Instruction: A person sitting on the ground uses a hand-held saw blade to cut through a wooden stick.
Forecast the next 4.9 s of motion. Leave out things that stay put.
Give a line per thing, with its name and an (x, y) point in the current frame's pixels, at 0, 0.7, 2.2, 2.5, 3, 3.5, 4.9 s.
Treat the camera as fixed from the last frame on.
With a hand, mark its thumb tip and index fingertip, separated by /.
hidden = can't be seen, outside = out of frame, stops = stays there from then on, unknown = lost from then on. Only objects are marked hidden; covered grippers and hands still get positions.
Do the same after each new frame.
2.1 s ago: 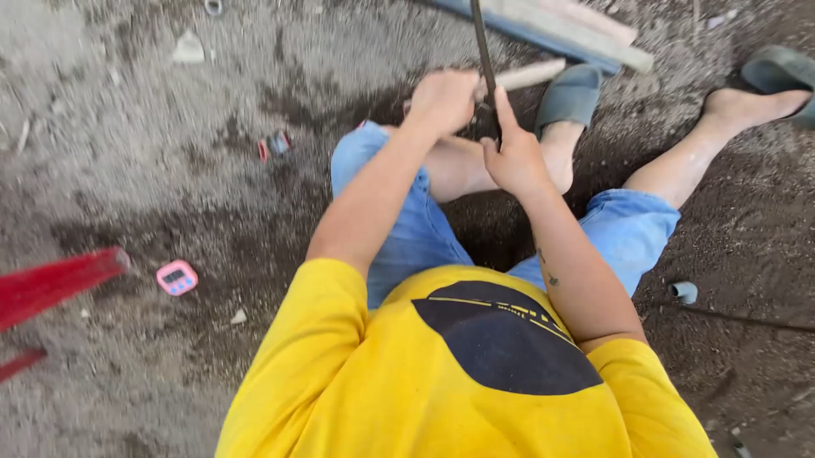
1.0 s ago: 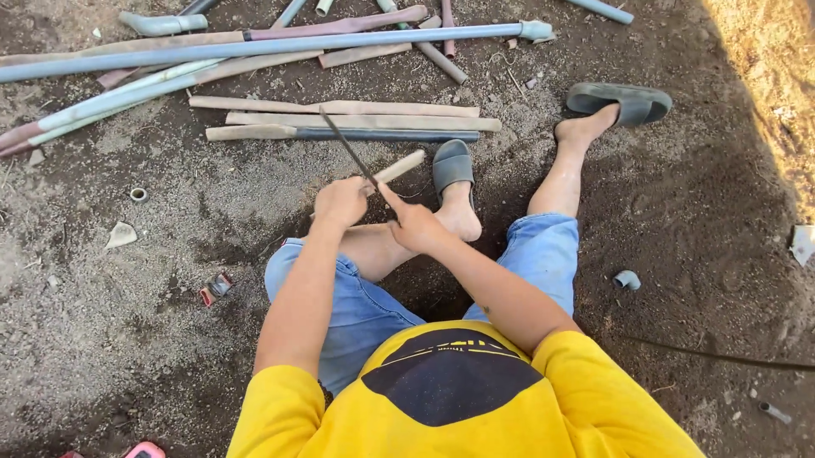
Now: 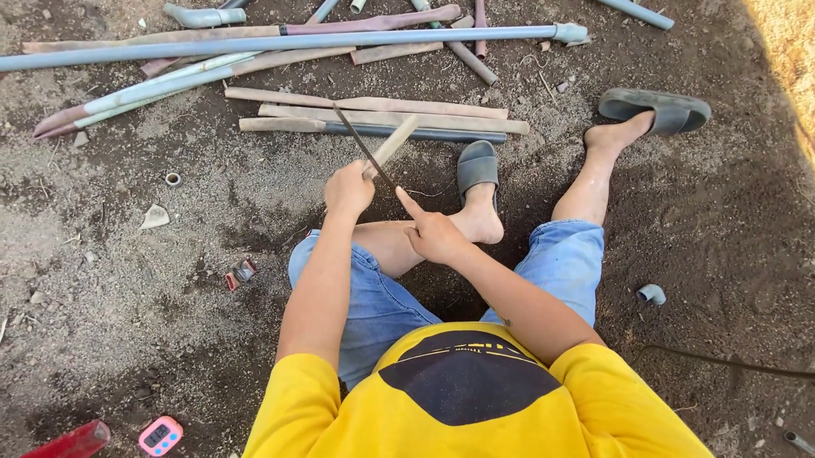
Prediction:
short pale wooden stick: (379, 158) (393, 176) (401, 173) (409, 179) (385, 165) (377, 164) (382, 171)
thin dark hand saw blade: (369, 156) (386, 165) (388, 154) (393, 155) (381, 159) stops
left hand: (369, 176)/(369, 170) (379, 185)/(386, 185) (387, 184)/(393, 184) (397, 188)/(398, 188) (376, 177)/(377, 178) (368, 176)/(367, 177) (370, 183)/(368, 182)
right hand: (411, 234)/(402, 191) (420, 234)/(413, 193) (421, 227)/(415, 182) (423, 227)/(418, 183) (422, 237)/(414, 191) (420, 240)/(409, 194) (423, 244)/(415, 197)

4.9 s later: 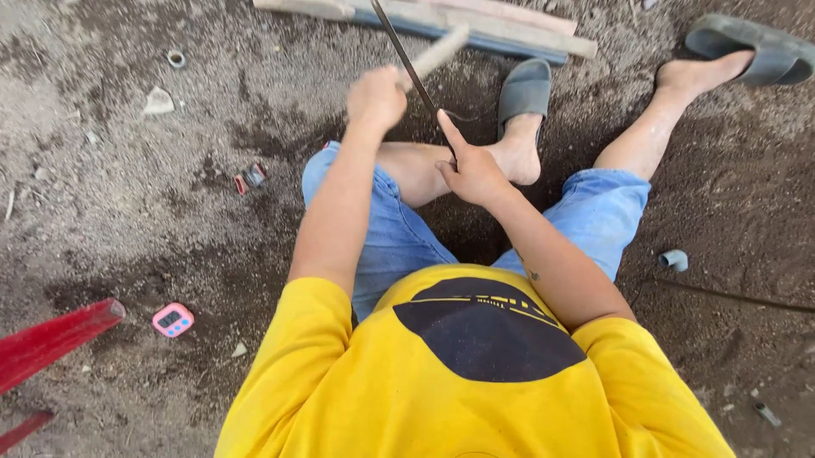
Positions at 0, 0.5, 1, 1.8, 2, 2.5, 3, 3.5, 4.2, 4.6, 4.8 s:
short pale wooden stick: (409, 75) (416, 90) (421, 90) (426, 92) (412, 83) (432, 93) (422, 75) (429, 83) (432, 85) (438, 87) (418, 62)
thin dark hand saw blade: (409, 66) (425, 99) (446, 103) (433, 98) (429, 100) (432, 93) (425, 87) (431, 88) (422, 69) (422, 54) (410, 52)
left hand: (393, 88)/(391, 86) (404, 100)/(405, 98) (411, 98)/(406, 101) (415, 100)/(417, 101) (401, 93)/(407, 89) (420, 103)/(423, 102) (404, 89)/(410, 88) (411, 92)/(419, 91) (415, 100)/(424, 97) (423, 99)/(430, 94) (406, 76)/(409, 70)
right hand: (445, 169)/(445, 112) (449, 176)/(448, 120) (462, 152)/(469, 115) (456, 137)/(448, 121) (456, 145)/(448, 126) (459, 139)/(452, 121) (457, 137)/(450, 119) (456, 130)/(447, 113) (456, 128)/(450, 110) (459, 119)/(456, 104) (454, 121)/(451, 106)

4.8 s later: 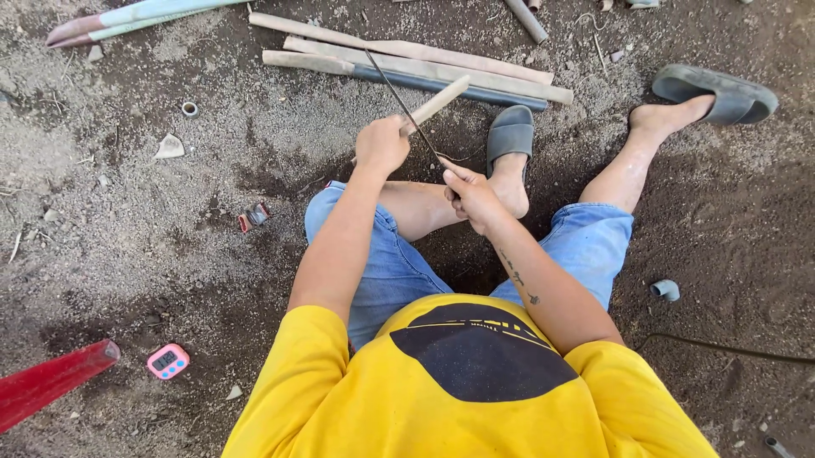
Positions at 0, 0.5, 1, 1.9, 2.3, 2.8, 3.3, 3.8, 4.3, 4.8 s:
short pale wooden stick: (414, 120) (432, 147) (415, 124) (428, 144) (423, 138) (413, 129) (426, 140) (414, 129) (427, 144) (410, 127)
left hand: (403, 131)/(405, 126) (423, 154)/(420, 154) (400, 134)/(407, 133) (415, 151)/(414, 152) (410, 147)/(413, 148) (399, 140)/(406, 137) (411, 145)/(415, 149) (404, 138)/(402, 142) (415, 151)/(416, 152) (402, 136)/(398, 137)

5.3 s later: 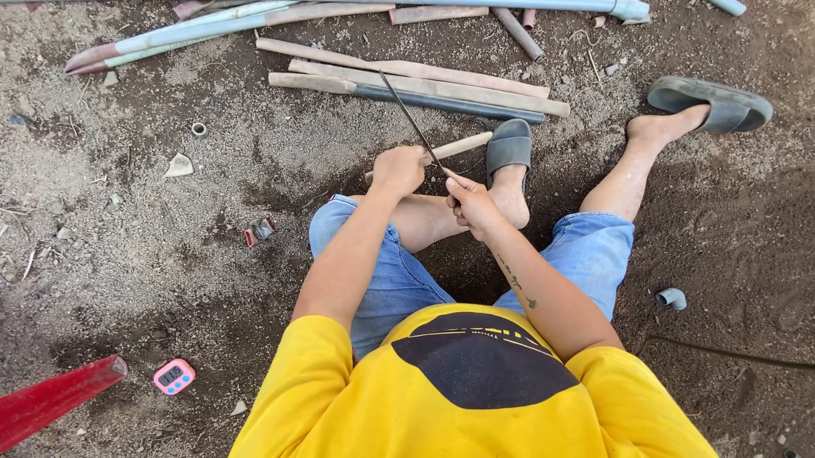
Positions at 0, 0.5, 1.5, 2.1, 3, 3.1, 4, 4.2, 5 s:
short pale wooden stick: (430, 155) (416, 137) (420, 139) (432, 151) (414, 131) (424, 142) (417, 133) (418, 139) (416, 142)
left hand: (419, 163)/(419, 163) (405, 147)/(405, 148) (407, 149)/(413, 150) (420, 159)/(419, 160) (406, 146)/(406, 140) (414, 153)/(417, 149) (403, 139)/(407, 140) (405, 144)/(411, 143) (406, 152)/(407, 153)

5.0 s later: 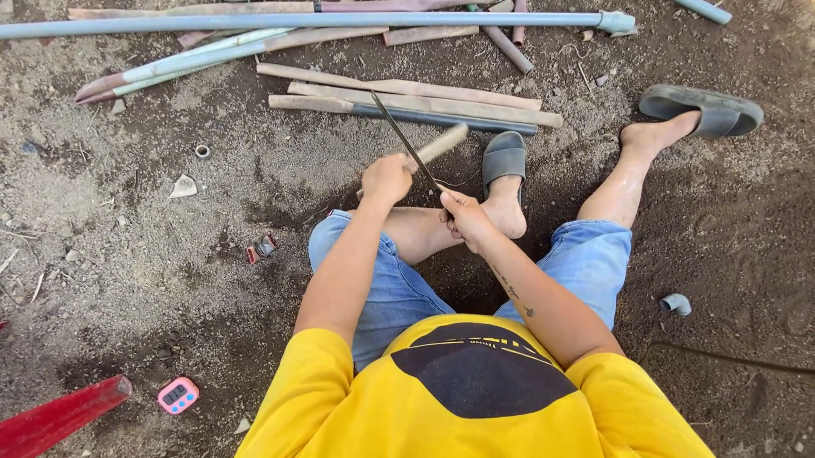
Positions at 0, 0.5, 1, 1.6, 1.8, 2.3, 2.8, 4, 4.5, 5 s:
short pale wooden stick: (415, 159) (403, 146) (400, 148) (421, 150) (411, 145) (422, 151) (427, 155) (420, 146) (428, 154) (434, 153)
thin dark hand saw blade: (407, 146) (424, 153) (415, 163) (424, 158) (418, 154) (416, 146) (414, 135) (411, 134) (414, 134) (419, 131)
left hand: (405, 169)/(406, 170) (397, 152)/(395, 153) (395, 154)/(398, 153) (406, 161)/(413, 157) (403, 153)/(403, 152) (406, 166)/(413, 164) (417, 165)/(416, 162) (411, 154)/(411, 154) (420, 162)/(419, 164) (425, 162)/(423, 165)
right hand: (444, 195)/(439, 186) (456, 199)/(447, 186) (456, 210)/(446, 199) (455, 196)/(446, 186) (453, 198)/(445, 187) (454, 195)/(445, 184) (452, 186)/(446, 176) (451, 186)/(446, 175) (453, 183)/(449, 174) (457, 181)/(452, 172)

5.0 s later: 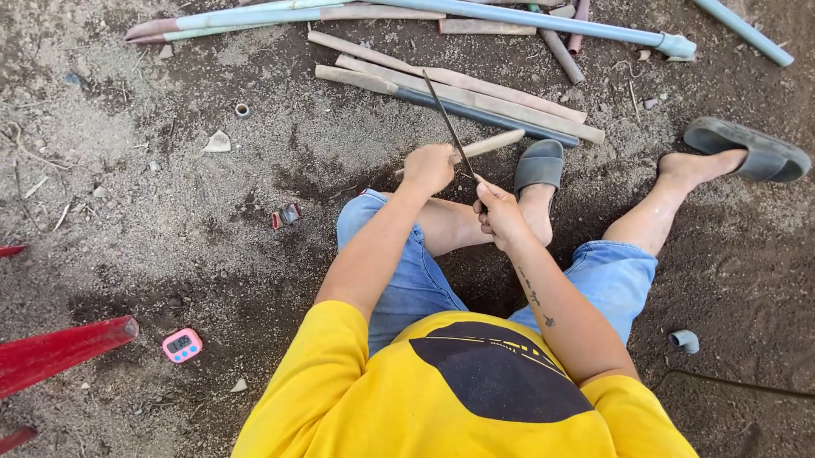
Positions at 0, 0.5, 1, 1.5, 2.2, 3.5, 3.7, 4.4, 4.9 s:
short pale wooden stick: (461, 153) (455, 145) (456, 163) (437, 151) (435, 147) (457, 159) (453, 149) (457, 141) (461, 145)
thin dark hand saw blade: (451, 129) (450, 132) (445, 134) (433, 137) (431, 132) (444, 127) (445, 130) (449, 125) (450, 126)
left hand: (450, 161)/(448, 164) (443, 151)/(442, 155) (440, 169)/(441, 170) (426, 159)/(427, 159) (425, 155)/(425, 155) (442, 166)/(440, 169) (440, 159)/(438, 160) (444, 149)/(448, 150) (447, 156)/(451, 154)
right hand: (482, 184)/(477, 174) (482, 184)/(476, 179) (473, 187)/(468, 181) (465, 190)/(459, 182) (463, 189)/(458, 179) (474, 183)/(469, 173) (476, 188)/(472, 177) (482, 184)/(477, 173) (483, 183)/(478, 171)

